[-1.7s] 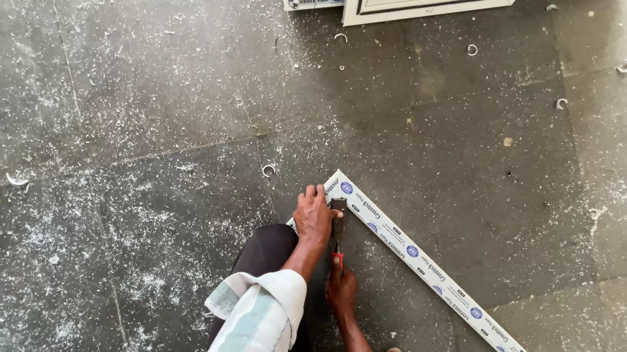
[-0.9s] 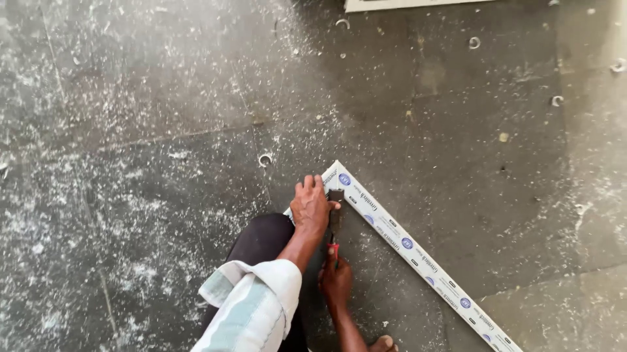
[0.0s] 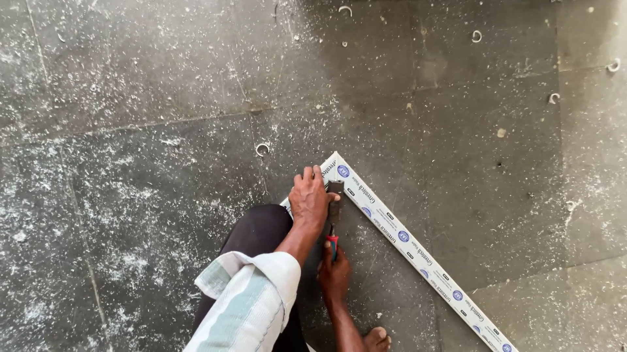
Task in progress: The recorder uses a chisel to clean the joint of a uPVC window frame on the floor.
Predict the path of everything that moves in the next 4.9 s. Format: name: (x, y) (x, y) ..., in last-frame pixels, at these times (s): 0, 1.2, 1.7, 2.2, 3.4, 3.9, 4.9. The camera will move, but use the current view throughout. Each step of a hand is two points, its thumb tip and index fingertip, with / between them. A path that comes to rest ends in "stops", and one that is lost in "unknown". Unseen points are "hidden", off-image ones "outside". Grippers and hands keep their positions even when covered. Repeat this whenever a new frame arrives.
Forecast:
left hand: (339, 198)/(316, 170) (340, 189)/(315, 169) (339, 187)/(314, 171) (337, 192)/(314, 170) (338, 186)/(313, 173) (337, 185)/(311, 173) (337, 190)/(315, 170)

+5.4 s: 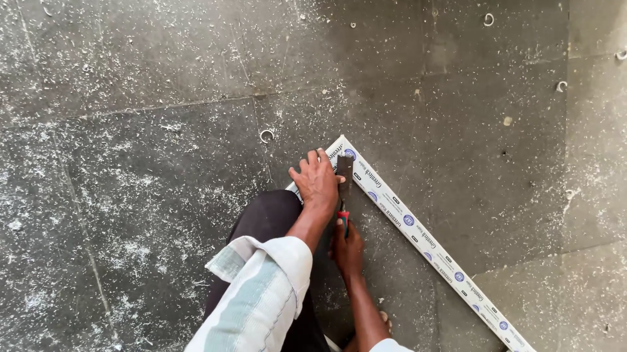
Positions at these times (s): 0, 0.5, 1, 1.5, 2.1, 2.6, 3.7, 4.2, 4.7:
chisel with red and teal handle: (343, 201) (341, 200) (340, 197) (341, 196) (340, 191) (341, 183) (340, 193) (339, 190) (340, 185)
left hand: (341, 176)/(320, 150) (339, 175)/(325, 147) (342, 174)/(327, 152) (341, 171)/(327, 152) (340, 171)/(325, 149) (338, 169)/(324, 154) (329, 163)/(321, 150) (338, 168)/(323, 151) (341, 166)/(323, 150)
right hand: (340, 219)/(334, 228) (337, 215)/(331, 229) (337, 213)/(329, 218) (336, 212)/(327, 220) (328, 209)/(323, 216) (325, 212)/(322, 219) (335, 206)/(326, 216) (333, 203)/(323, 217) (327, 203)/(320, 210)

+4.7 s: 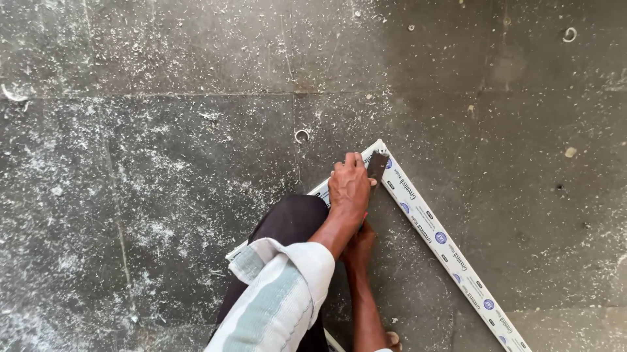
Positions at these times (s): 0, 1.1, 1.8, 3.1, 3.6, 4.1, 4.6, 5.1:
chisel with red and teal handle: (369, 198) (373, 195) (375, 194) (458, 177) (474, 186) (570, 241) outside outside
left hand: (373, 178)/(357, 158) (373, 171)/(357, 167) (382, 167)/(357, 165) (370, 154)/(364, 156) (382, 139)/(384, 137) (378, 145)/(384, 137) (387, 154)/(387, 142) (392, 158)/(381, 134)
right hand: (353, 214)/(345, 220) (364, 210)/(355, 229) (367, 208)/(357, 230) (464, 182)/(432, 203) (475, 194)/(446, 216) (563, 263)/(543, 282) outside outside

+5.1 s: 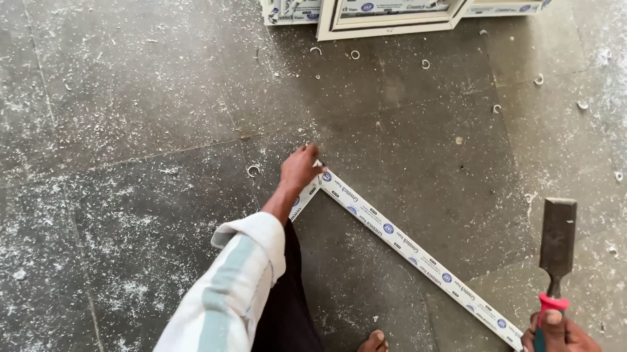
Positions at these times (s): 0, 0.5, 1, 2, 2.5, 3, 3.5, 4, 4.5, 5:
chisel with red and teal handle: (554, 289) (541, 285) (532, 273) (526, 271) (522, 268) (523, 269) (520, 269) (522, 278) (534, 293) (501, 256)
left hand: (330, 169)/(317, 153) (312, 167)/(315, 164) (318, 164)/(318, 168) (328, 168)/(325, 170) (312, 162)/(316, 170) (323, 174)/(319, 173) (325, 178)/(327, 173) (333, 183)/(332, 183) (331, 185)/(326, 183) (363, 230)/(361, 211)
right hand: (545, 304)/(536, 330) (536, 298)/(527, 323) (529, 291)/(520, 314) (524, 287)/(515, 311) (521, 285)/(511, 308) (519, 283)/(511, 313) (518, 282)/(511, 313) (519, 292)/(511, 321) (531, 305)/(521, 334) (503, 269)/(489, 290)

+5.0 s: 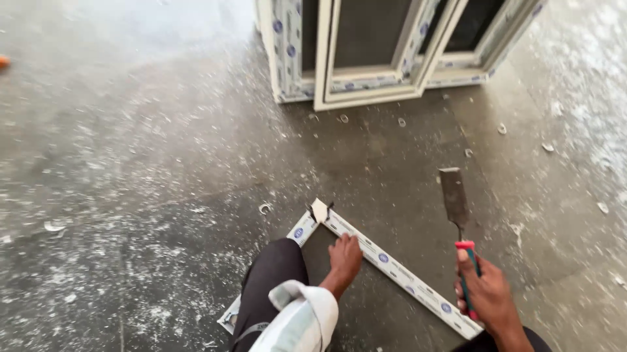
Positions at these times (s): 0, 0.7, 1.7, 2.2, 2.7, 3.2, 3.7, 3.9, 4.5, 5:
chisel with red and teal handle: (461, 241) (325, 256) (367, 248) (338, 251) (327, 251) (329, 249) (328, 237) (327, 235) (324, 219) (343, 235)
left hand: (358, 247)/(355, 230) (301, 215)/(292, 205) (304, 213)/(301, 206) (309, 207)/(303, 204) (318, 212)/(308, 199) (324, 212)/(311, 196) (322, 202)/(312, 202) (321, 199)/(310, 200) (294, 184)/(301, 197) (306, 193)/(303, 201)
right hand: (462, 249)/(459, 274) (325, 268)/(322, 273) (375, 255)/(376, 260) (340, 260)/(336, 271) (327, 260)/(324, 270) (328, 256)/(324, 269) (326, 244)/(325, 261) (325, 241)/(326, 261) (327, 220)/(322, 240) (343, 241)/(340, 259)

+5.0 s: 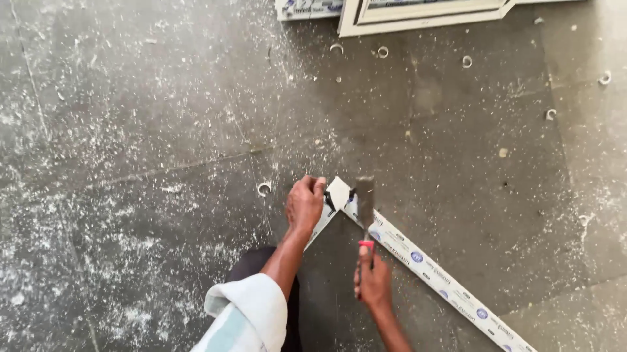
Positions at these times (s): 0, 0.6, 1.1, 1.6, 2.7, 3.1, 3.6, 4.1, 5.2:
chisel with red and teal handle: (366, 236) (351, 249) (349, 251) (346, 251) (347, 243) (345, 249) (345, 244) (343, 243) (340, 237)
left hand: (318, 177)/(313, 185) (344, 211)/(323, 191) (344, 213)/(320, 189) (344, 211)/(321, 191) (341, 204)/(322, 193) (341, 209)/(320, 193) (341, 205)/(322, 191) (340, 202)/(320, 194) (339, 194)/(320, 192)
right hand: (365, 247)/(361, 266) (350, 263)/(348, 282) (346, 262)/(344, 284) (343, 263)/(340, 283) (342, 250)/(339, 272) (342, 259)/(341, 281) (340, 253)/(337, 274) (338, 252)/(336, 273) (334, 242)/(331, 261)

